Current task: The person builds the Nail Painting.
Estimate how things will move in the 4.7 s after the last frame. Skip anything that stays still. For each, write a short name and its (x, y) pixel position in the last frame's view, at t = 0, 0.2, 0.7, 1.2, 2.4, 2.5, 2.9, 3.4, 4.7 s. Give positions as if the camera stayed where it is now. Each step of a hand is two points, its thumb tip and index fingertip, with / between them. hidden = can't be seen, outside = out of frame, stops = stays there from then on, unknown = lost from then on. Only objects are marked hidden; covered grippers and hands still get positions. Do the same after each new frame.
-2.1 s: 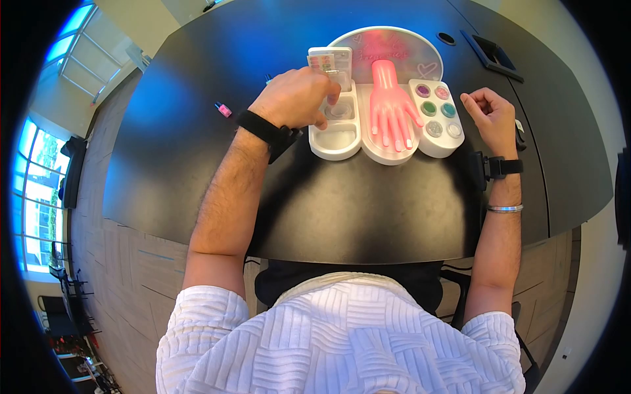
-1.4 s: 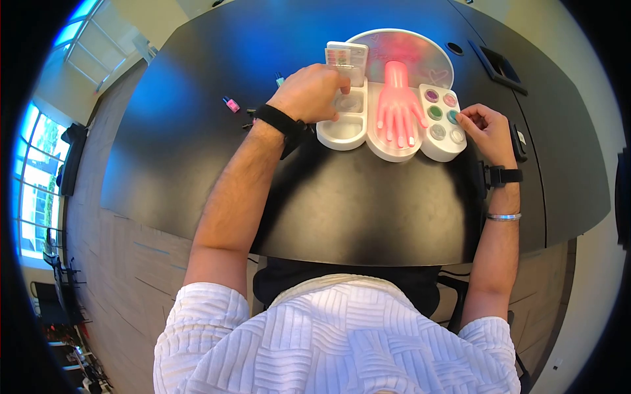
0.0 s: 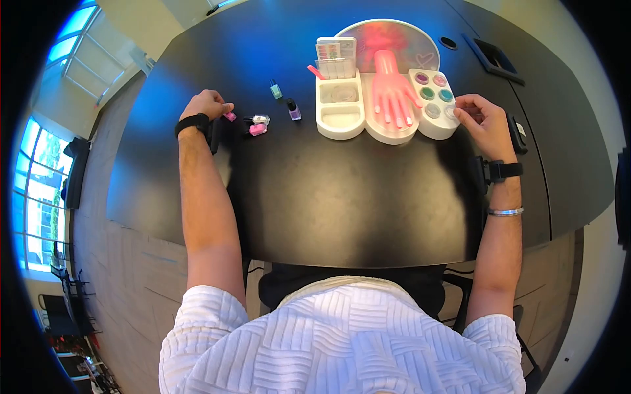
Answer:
pink nail polish bottle: (229, 115) (231, 114) (295, 79) (328, 112) (329, 114) (328, 113) (323, 113) stops
light pink nail polish bottle: (255, 130) (255, 130) (255, 130) (255, 130) (255, 130) (255, 130) (255, 130) (254, 134) (296, 111)
left hand: (232, 105)/(221, 104) (235, 103)/(229, 100) (291, 72)/(285, 63) (327, 108)/(326, 96) (327, 106)/(322, 97) (326, 104)/(320, 94) (293, 95)/(287, 80) (249, 134)/(241, 120) (288, 110)/(293, 98)

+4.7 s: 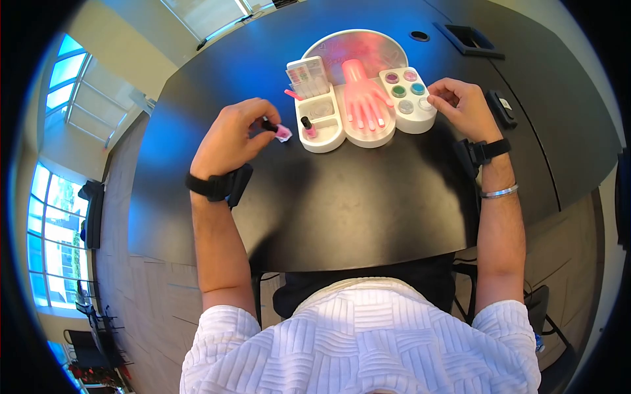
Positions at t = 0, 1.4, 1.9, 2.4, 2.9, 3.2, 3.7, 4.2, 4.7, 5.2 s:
light pink nail polish bottle: (278, 130) (314, 125) stops
purple nail polish bottle: (283, 138) hidden (278, 134) (274, 112) (323, 121) (322, 126) stops
teal nail polish bottle: (260, 115) (260, 115) (260, 115) (260, 115) (260, 115) (260, 115) (266, 120) (272, 124) (278, 129) (300, 95)
left hand: (270, 130)/(272, 120) (309, 125)/(315, 117) (272, 121)/(268, 114) (267, 106)/(268, 96) (323, 115)/(322, 102) (320, 121)/(322, 108) (278, 98)/(273, 91) (267, 114)/(262, 109) (281, 115)/(276, 108) (287, 86)/(292, 78)

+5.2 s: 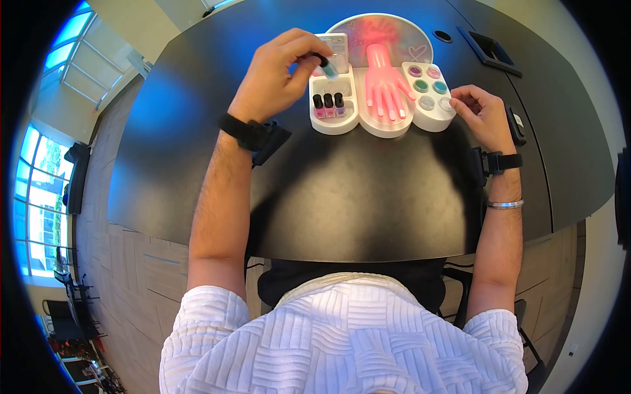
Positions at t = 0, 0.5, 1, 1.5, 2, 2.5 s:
teal nail polish bottle: (326, 67) (350, 95) (348, 107) stops
clear silver nail polish bottle: (256, 116) (256, 116) (256, 116) (256, 116) (261, 118) (333, 110)
left hand: (316, 55)/(323, 47) (343, 89)/(356, 80) (343, 99)/(357, 92) (255, 101)/(262, 93) (245, 121)/(251, 111) (314, 110)/(324, 98)

